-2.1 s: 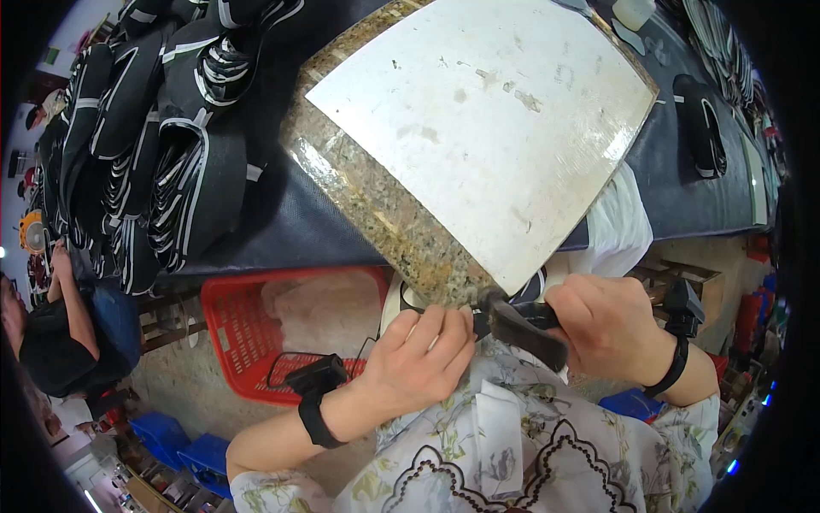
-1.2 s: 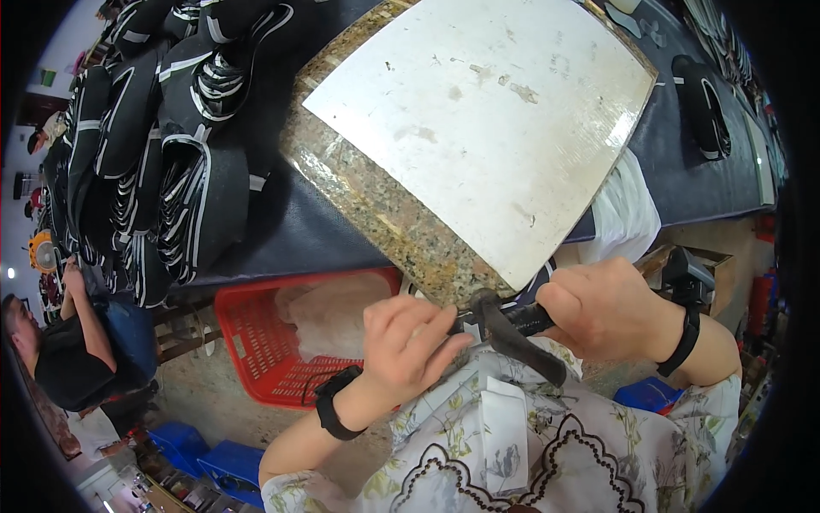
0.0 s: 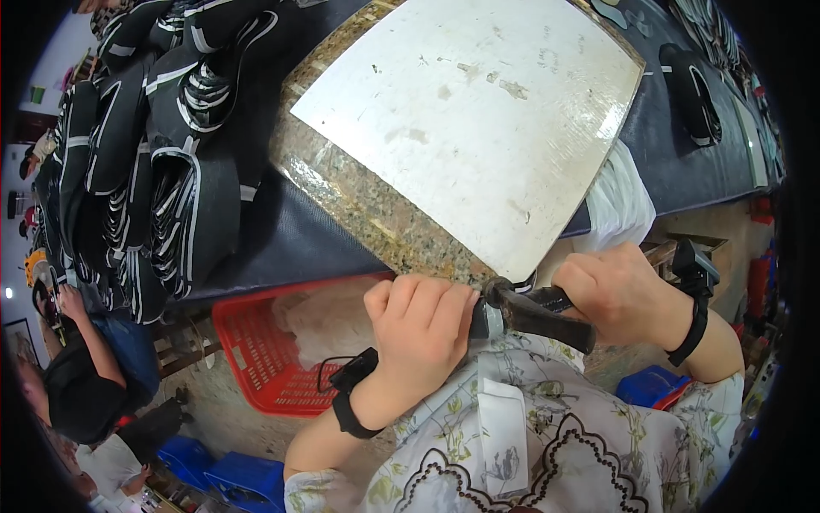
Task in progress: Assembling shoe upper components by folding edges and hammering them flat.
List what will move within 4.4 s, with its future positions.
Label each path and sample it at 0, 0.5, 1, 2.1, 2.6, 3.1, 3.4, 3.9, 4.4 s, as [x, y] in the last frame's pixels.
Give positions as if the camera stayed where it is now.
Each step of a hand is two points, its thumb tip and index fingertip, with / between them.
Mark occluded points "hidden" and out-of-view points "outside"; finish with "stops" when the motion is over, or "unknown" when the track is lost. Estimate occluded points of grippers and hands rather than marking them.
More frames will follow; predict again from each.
wooden-handled hammer: [551, 304] [552, 303] [545, 308] [544, 311] [522, 314] [556, 304] [602, 111] [566, 86] [566, 86]
black shoe upper with grey trim: [482, 321] [488, 319] [481, 324] [471, 327] [467, 328] [479, 324] [509, 329] [270, 384] [546, 239]
left hand: [467, 300]/[470, 293] [466, 319]/[469, 302] [466, 325]/[466, 303] [464, 325]/[456, 315] [454, 330]/[453, 323] [460, 326]/[455, 316] [454, 349]/[447, 337] [359, 284]/[332, 264] [451, 140]/[444, 128]
right hand: [560, 317]/[572, 291] [552, 320]/[570, 289] [549, 323]/[568, 291] [544, 329]/[563, 293] [531, 330]/[555, 293] [562, 321]/[575, 288] [571, 129]/[587, 122] [484, 239]/[458, 101] [511, 164]/[490, 152]

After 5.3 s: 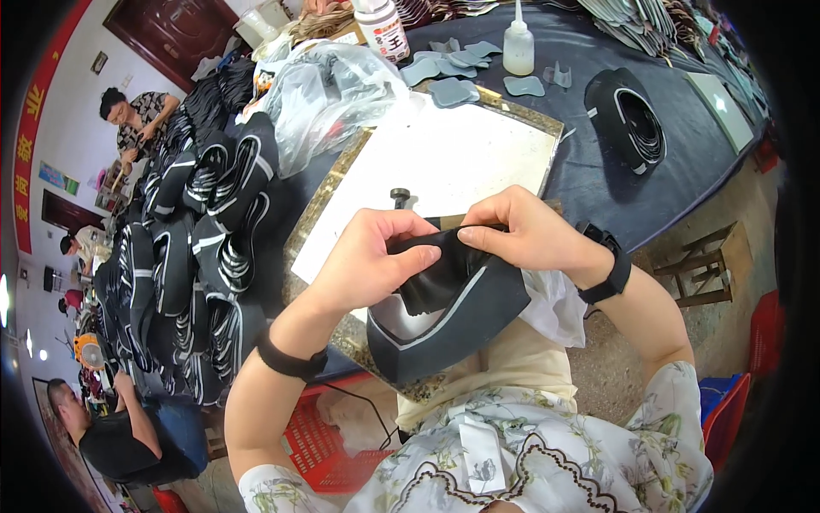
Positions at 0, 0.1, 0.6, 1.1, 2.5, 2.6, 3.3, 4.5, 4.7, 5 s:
black shoe upper with grey trim: [445, 305] [452, 294] [571, 62] [655, 141] [625, 120] stops
black shoe upper with grey trim: hidden hidden hidden hidden [272, 118] [307, 126] [448, 235] [471, 222] [464, 223] [306, 408]
left hand: [433, 256]/[436, 245] [449, 243]/[449, 236] [591, 238]/[582, 168] [628, 120]/[624, 119] [316, 194]/[305, 178] [342, 212]/[331, 197] [412, 318]/[416, 302] [434, 295]/[426, 260] [442, 296]/[432, 267] [220, 492]/[224, 471]
right hand: [467, 241]/[463, 244] [480, 234]/[479, 236] [702, 86]/[692, 69] [677, 222]/[673, 252] [495, 213]/[463, 192] [473, 221]/[446, 200] [445, 314]/[442, 290] [499, 263]/[478, 243] [485, 278]/[464, 256] [450, 441]/[429, 423]

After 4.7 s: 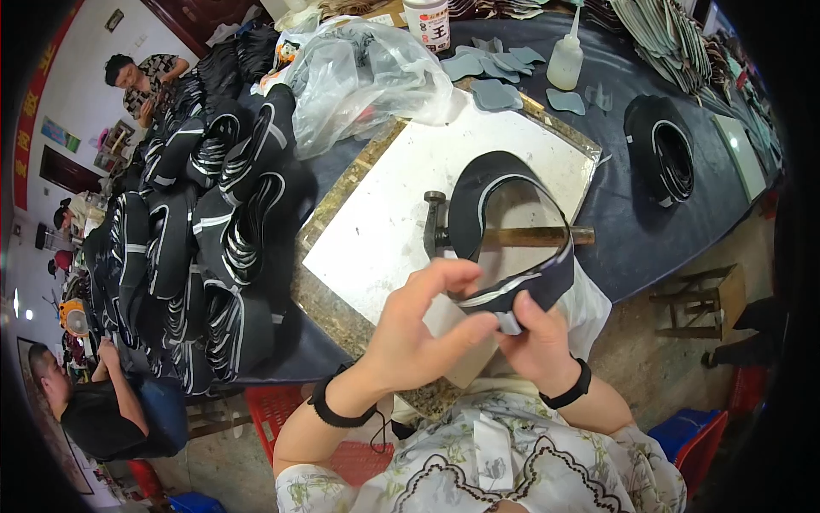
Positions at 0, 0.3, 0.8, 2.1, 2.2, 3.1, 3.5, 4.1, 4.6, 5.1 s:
wooden-handled hammer: [506, 237] [506, 237] [506, 237] [506, 237] [506, 237] [506, 237] [506, 237] [506, 237] [508, 340] [496, 395]
black shoe upper with grey trim: [510, 237] [336, 431] [411, 473] [442, 404] [444, 405] [450, 404] [449, 403] [455, 397] [456, 395] [448, 399]
left hand: [480, 311]/[474, 280] outside/[244, 502] [401, 473]/[397, 466] [430, 402]/[427, 395] [431, 404]/[429, 397] [426, 406]/[433, 398] [423, 407]/[432, 400] [429, 409]/[431, 400] [438, 410]/[432, 396] [439, 408]/[431, 400]
right hand: [522, 296]/[501, 270] [474, 460]/[454, 441] [410, 474]/[406, 451] [455, 395]/[445, 391] [458, 394]/[448, 390] [473, 396]/[453, 397] [476, 393]/[460, 393] [497, 336]/[473, 330] [516, 337]/[510, 319] [509, 406]/[516, 387]

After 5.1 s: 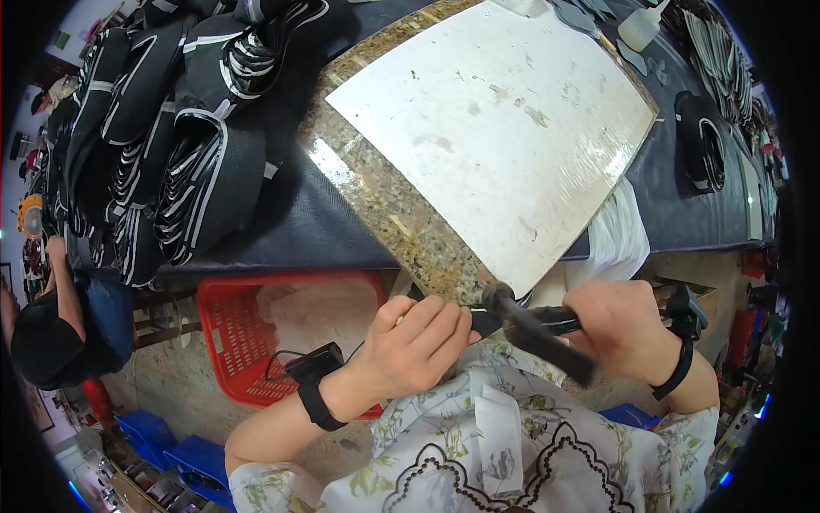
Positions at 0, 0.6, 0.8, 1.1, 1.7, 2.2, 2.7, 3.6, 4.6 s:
black shoe upper with grey trim: [484, 321] [477, 318] [485, 321] [489, 323] [470, 329] [479, 329] [466, 328] [474, 333] [480, 329]
left hand: [468, 332]/[465, 318] [481, 335]/[474, 320] [467, 331]/[460, 304] [467, 333]/[466, 317] [444, 326]/[446, 307] [435, 326]/[442, 317] [432, 329]/[449, 317] [455, 333]/[462, 314] [468, 334]/[465, 321]

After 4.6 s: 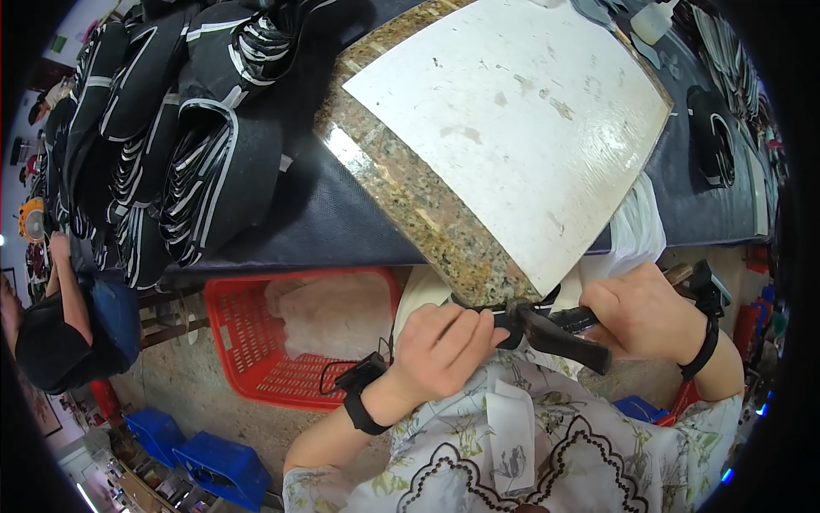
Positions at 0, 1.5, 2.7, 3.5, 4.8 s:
wooden-handled hammer: [571, 321] [551, 325] [559, 305] [546, 148] [546, 148]
black shoe upper with grey trim: [505, 326] [482, 323] [507, 330] [448, 465] [591, 189]
left hand: [492, 330]/[492, 318] [474, 336]/[467, 340] [475, 329]/[479, 309] [353, 494]/[321, 458] [551, 325]/[566, 309]
right hand: [582, 340]/[602, 312] [560, 339]/[583, 313] [575, 307]/[595, 285] [505, 423]/[483, 398] [608, 261]/[617, 248]

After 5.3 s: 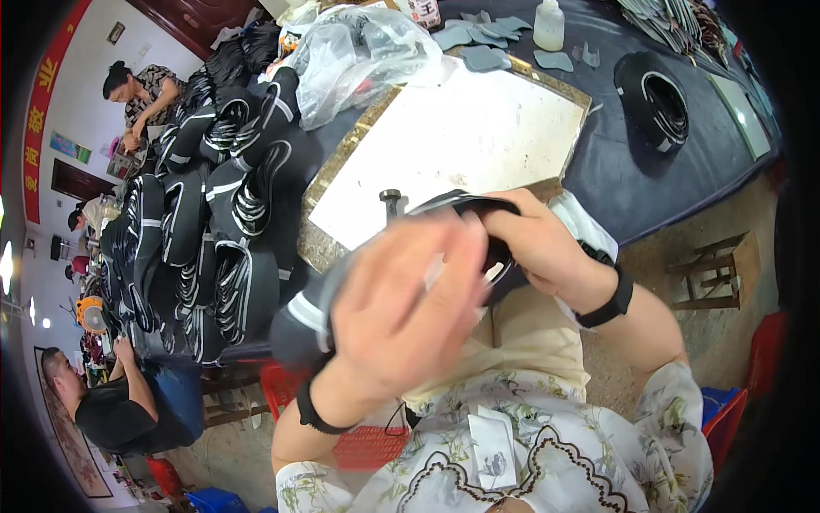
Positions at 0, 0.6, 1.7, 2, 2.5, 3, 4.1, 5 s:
black shoe upper with grey trim: [429, 231] [461, 266] [731, 126] [703, 99] [696, 86] [651, 80] stops
black shoe upper with grey trim: hidden hidden hidden hidden hidden hidden [385, 138] [458, 182]
left hand: [468, 261]/[463, 207] [455, 228]/[457, 234] [666, 77]/[659, 76] [668, 73]/[662, 66] [646, 74]/[618, 36] [590, 168]/[595, 140] [417, 178]/[424, 177] [445, 241]/[436, 220]
right hand: [470, 220]/[448, 229] [487, 226]/[488, 231] [707, 227]/[713, 223] [690, 186]/[697, 195] [652, 160]/[671, 118] [658, 128]/[663, 98] [448, 188]/[427, 169] [493, 210]/[474, 212]

